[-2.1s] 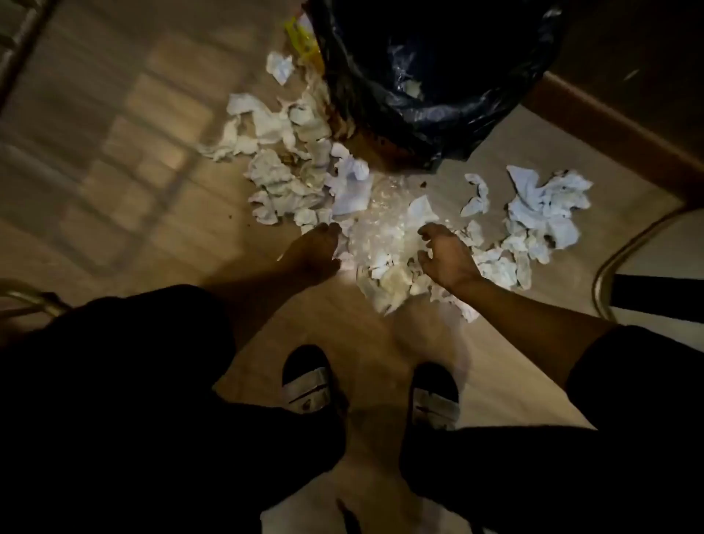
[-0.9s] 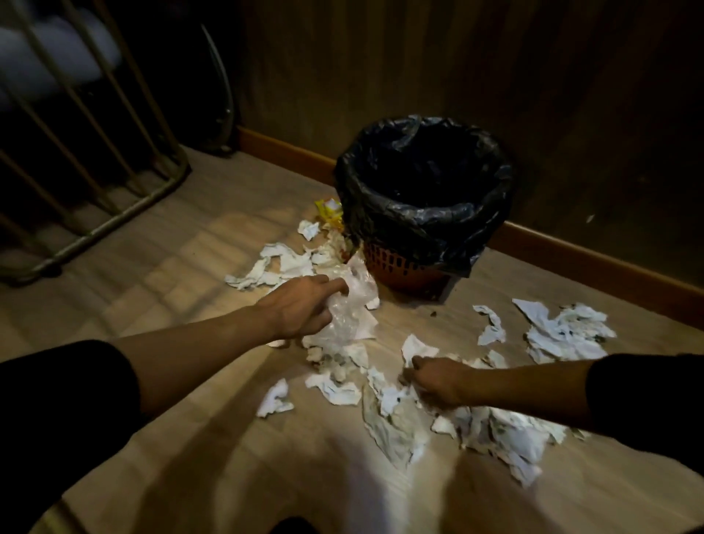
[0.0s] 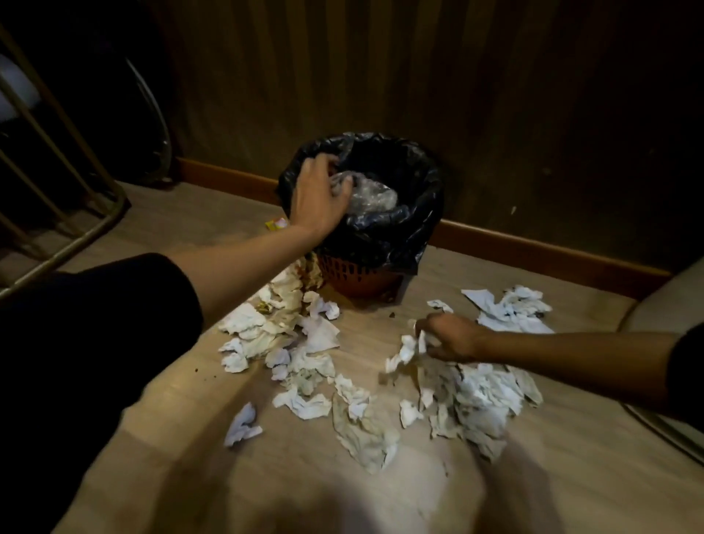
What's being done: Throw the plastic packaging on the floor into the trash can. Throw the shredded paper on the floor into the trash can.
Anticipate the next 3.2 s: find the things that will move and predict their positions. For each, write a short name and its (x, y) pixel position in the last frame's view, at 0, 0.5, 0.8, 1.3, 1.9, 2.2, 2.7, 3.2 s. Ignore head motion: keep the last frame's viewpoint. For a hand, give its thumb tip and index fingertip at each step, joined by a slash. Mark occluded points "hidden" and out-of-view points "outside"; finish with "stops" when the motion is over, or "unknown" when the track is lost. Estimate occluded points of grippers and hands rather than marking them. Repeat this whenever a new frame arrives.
beige paper wad: (362, 429) (362, 429) (370, 440) (368, 390) (381, 213) (353, 188) hidden hidden
small white paper wad: (407, 348) (427, 346) (414, 357) (411, 363) (431, 245) (431, 160) (384, 178) hidden
left hand: (349, 177)/(336, 164) (369, 416)/(391, 391) (346, 443)/(379, 426) (359, 386)/(360, 372) (371, 212)/(375, 192) (340, 184)/(339, 156) (318, 200)/(326, 192) (400, 318)/(405, 309)
right hand: (428, 352)/(422, 340) (460, 367)/(448, 363) (434, 407)/(418, 365) (433, 385)/(415, 376) (428, 256)/(426, 240) (426, 164)/(426, 153) (383, 162)/(407, 145) (480, 233)/(480, 220)

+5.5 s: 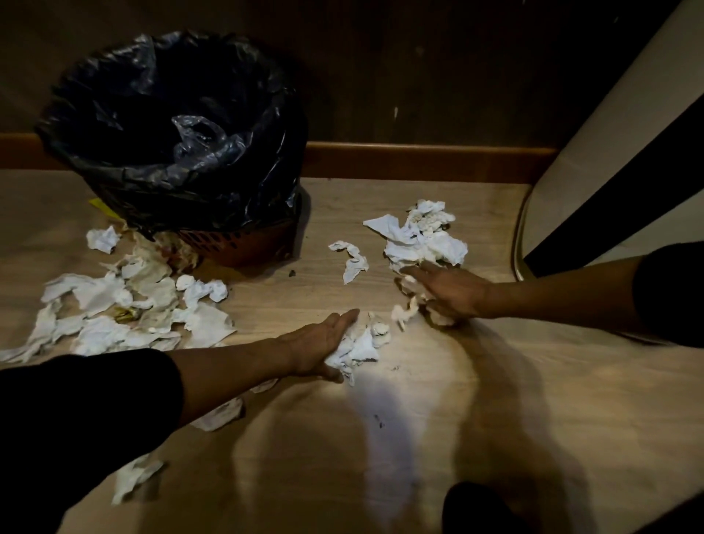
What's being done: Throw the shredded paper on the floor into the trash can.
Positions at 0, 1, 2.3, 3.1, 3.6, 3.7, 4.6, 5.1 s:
handful of white paper scraps: (356, 346) (360, 291) (161, 143) hidden hidden hidden hidden hidden
large bunch of torn paper: (418, 299) (409, 282) outside (146, 120) hidden hidden hidden hidden
bunch of white tissue pieces: (431, 233) (431, 233) (431, 233) (431, 233) (431, 233) (431, 233) (431, 233) (415, 244)
left hand: (346, 380)/(359, 309) (356, 304)/(356, 286) (98, 40)/(104, 43) (81, 106)/(93, 102) (233, 193)/(245, 188) (271, 231)/(282, 226) (321, 316)/(318, 306) (386, 342)/(389, 327)
right hand: (426, 301)/(402, 267) (439, 303)/(418, 286) outside (158, 66)/(209, 15) (284, 64)/(289, 43) (326, 91)/(324, 84) (360, 268)/(354, 266) (425, 255)/(422, 247)

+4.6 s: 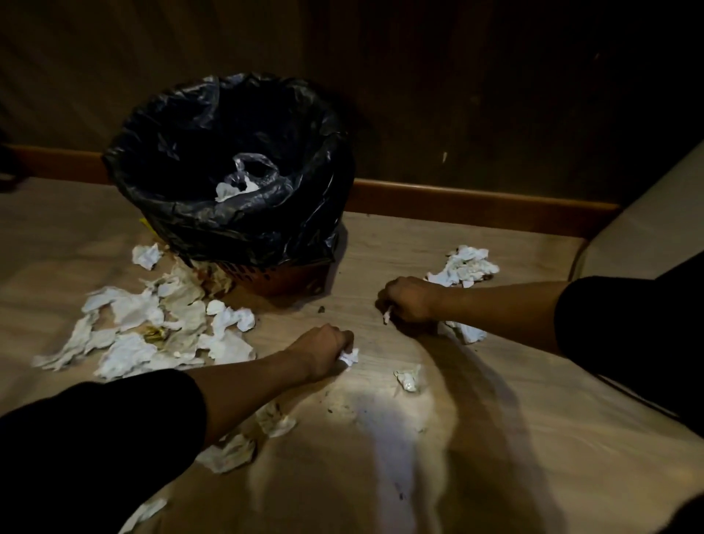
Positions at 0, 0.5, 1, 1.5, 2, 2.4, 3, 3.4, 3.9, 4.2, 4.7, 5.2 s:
bunch of white tissue pieces: (462, 284) (453, 295) (450, 316) (458, 313) (450, 269) (436, 279) (393, 307) (397, 322) (445, 280) (469, 319) (435, 316) (421, 322)
left hand: (347, 361)/(345, 349) (416, 401)/(420, 384) (426, 325)/(434, 325) (463, 333)/(461, 315) (435, 275)/(432, 276) (433, 297)/(432, 271) (385, 327)/(380, 292) (383, 355)/(374, 292) (405, 369)/(420, 311) (423, 366)/(438, 336) (324, 309)/(320, 306) (279, 410)/(285, 396)
right hand: (393, 313)/(387, 310) (465, 308)/(463, 298) (485, 338)/(466, 333) (491, 343)/(474, 332) (482, 280)/(472, 238) (453, 295)/(454, 254) (409, 325)/(400, 281) (417, 319)/(406, 305) (471, 282)/(465, 266) (499, 313)/(484, 300) (458, 310)/(443, 297) (438, 319)/(425, 307)

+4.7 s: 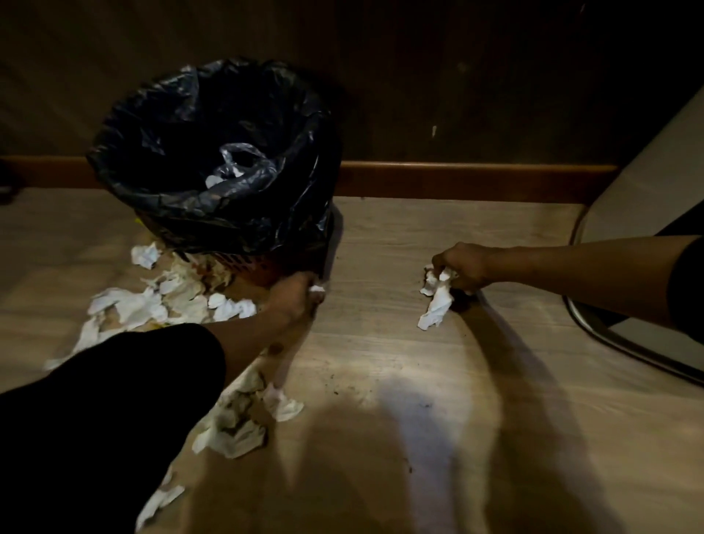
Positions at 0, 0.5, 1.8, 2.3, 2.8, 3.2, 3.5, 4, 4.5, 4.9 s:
bunch of white tissue pieces: (437, 295) (422, 302) (334, 329) (240, 177) (311, 88) (266, 88) (220, 131) (227, 149) (233, 167) (233, 167)
crumpled off-white paper scraps: (236, 424) (236, 424) (251, 435) (118, 257) (154, 91) (184, 180) hidden hidden hidden hidden
left hand: (323, 294)/(319, 292) (286, 395)/(291, 381) (231, 458)/(231, 438) (106, 285)/(113, 269) (159, 97)/(149, 78) (100, 133)/(103, 119) (52, 182)/(62, 172) (100, 358)/(106, 346) (142, 470)/(142, 447) (148, 507)/(155, 463)
right hand: (457, 285)/(441, 274) (437, 296)/(423, 284) (330, 336)/(320, 324) (218, 196)/(214, 170) (293, 100)/(311, 72) (249, 100)/(251, 64) (160, 87)/(229, 40) (133, 192)/(120, 184) (178, 340)/(181, 329) (235, 351)/(218, 338)

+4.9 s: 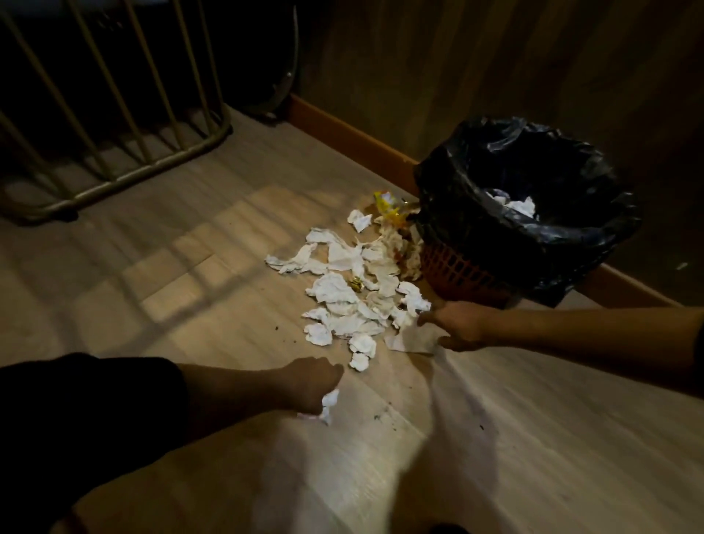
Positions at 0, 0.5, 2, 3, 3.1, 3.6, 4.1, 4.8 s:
white crumpled paper bunch: (332, 299) (341, 311) (338, 316) (338, 387) (328, 387) (348, 266) (452, 154) (497, 188)
cream crumpled paper bunch: (412, 330) (409, 327) (395, 376) (386, 333) (394, 329) (404, 252) (544, 142) (532, 211)
left hand: (315, 414)/(326, 383) (350, 304)/(347, 296) (337, 338)/(349, 322) (338, 386)/(356, 379) (329, 383)/(343, 378) (355, 270)/(355, 253) (474, 149)/(477, 127) (493, 152)/(506, 138)
right hand: (439, 342)/(421, 322) (431, 345)/(425, 340) (406, 380)/(388, 366) (400, 334)/(385, 325) (409, 331)/(398, 323) (420, 257)/(424, 250) (554, 150)/(570, 133) (592, 177)/(585, 151)

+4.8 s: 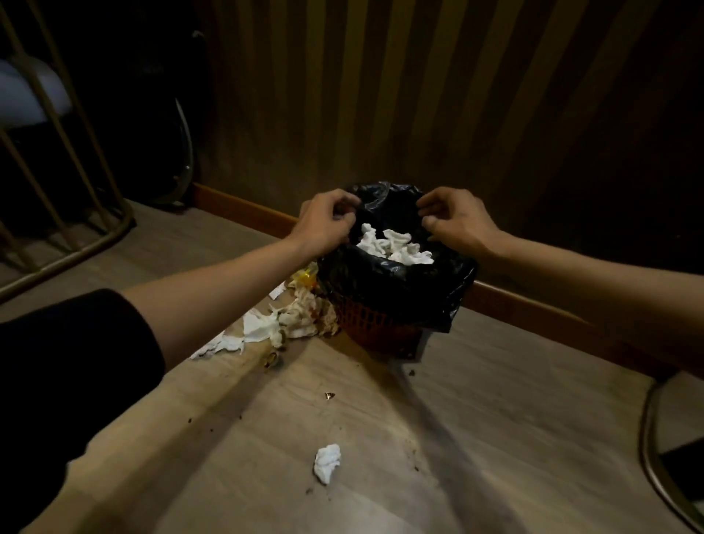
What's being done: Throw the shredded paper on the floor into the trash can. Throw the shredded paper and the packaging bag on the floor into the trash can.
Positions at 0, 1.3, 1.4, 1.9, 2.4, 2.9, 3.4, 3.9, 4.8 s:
white paper strips with yellow wrapper: (248, 333) (248, 333) (248, 333) (239, 326) (233, 330) (241, 326) (242, 329) (240, 364) (332, 193)
stained beige paper wad: (305, 315) (305, 315) (305, 315) (297, 312) (275, 328) (280, 333) (283, 338) (283, 359) (405, 205)
left hand: (351, 214)/(359, 202) (267, 370)/(274, 345) (270, 375)/(276, 349) (236, 349)/(231, 336) (225, 354)/(210, 337) (228, 336)/(229, 322) (260, 353)/(257, 332) (226, 372)/(229, 365) (336, 183)/(332, 172)
right hand: (427, 222)/(419, 204) (304, 406)/(310, 397) (307, 371)/(317, 360) (299, 336)/(305, 329) (282, 347)/(284, 337) (288, 344)/(288, 319) (299, 348)/(296, 337) (299, 361)/(299, 351) (404, 218)/(409, 212)

